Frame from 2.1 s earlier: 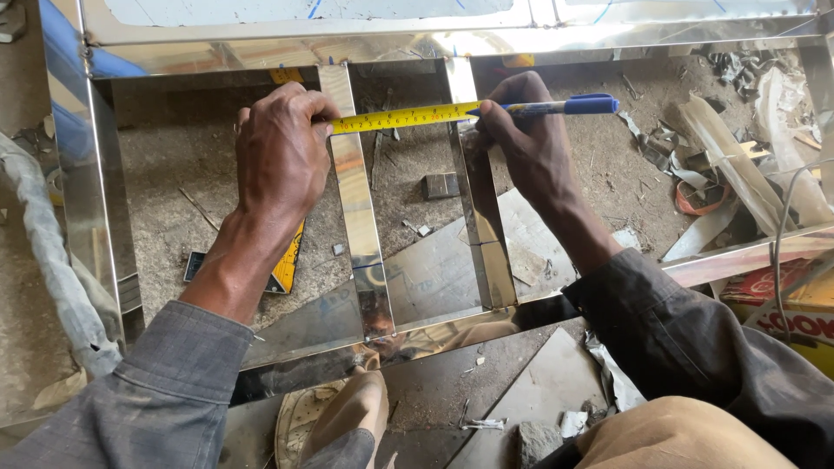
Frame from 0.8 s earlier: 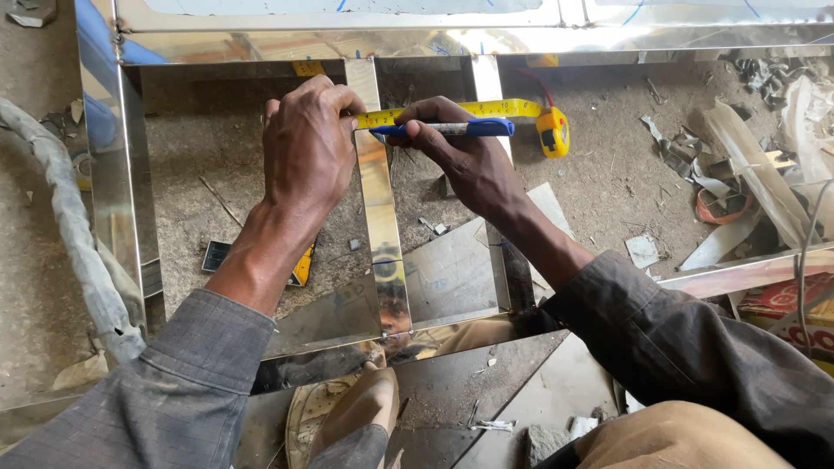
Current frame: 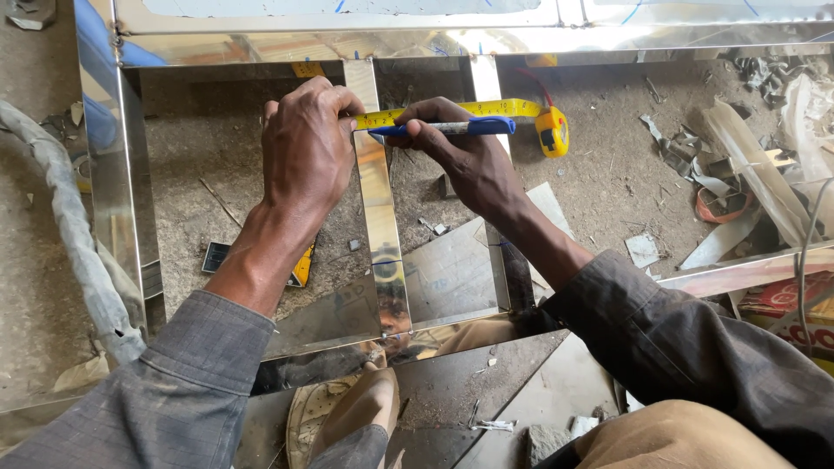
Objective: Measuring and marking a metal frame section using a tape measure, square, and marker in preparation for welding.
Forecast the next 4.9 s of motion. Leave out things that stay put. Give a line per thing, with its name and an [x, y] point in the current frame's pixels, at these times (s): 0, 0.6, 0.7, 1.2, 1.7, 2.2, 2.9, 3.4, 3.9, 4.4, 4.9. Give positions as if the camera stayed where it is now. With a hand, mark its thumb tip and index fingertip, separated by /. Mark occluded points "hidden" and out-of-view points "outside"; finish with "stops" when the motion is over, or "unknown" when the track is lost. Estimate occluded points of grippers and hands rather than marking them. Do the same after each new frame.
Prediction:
yellow tape measure: [472, 109] [467, 104] [467, 105] [491, 101] [463, 106] [466, 124] [489, 255] [473, 249] [467, 245] stops
blue and grey marker pen: [443, 128] [440, 129] [440, 128] [465, 116] [594, 104] [554, 126] [584, 241] [564, 242] [575, 237] [563, 237] [565, 240]
left hand: [352, 122]/[361, 115] [345, 110]/[358, 107] [343, 111]/[357, 110] [345, 113]/[358, 111] [347, 110]/[359, 100] [347, 129]/[366, 119] [378, 265]/[399, 257] [381, 268]/[400, 258] [372, 264]/[394, 255] [358, 274]/[384, 259] [370, 270]/[385, 264]
right hand: [411, 129]/[399, 124] [407, 129]/[397, 122] [408, 128]/[399, 126] [433, 110]/[420, 115] [538, 92]/[537, 110] [532, 141]/[551, 107] [576, 242]/[573, 239] [530, 254]/[549, 232] [532, 236]/[558, 223] [523, 240]/[550, 224] [527, 244]/[551, 224]

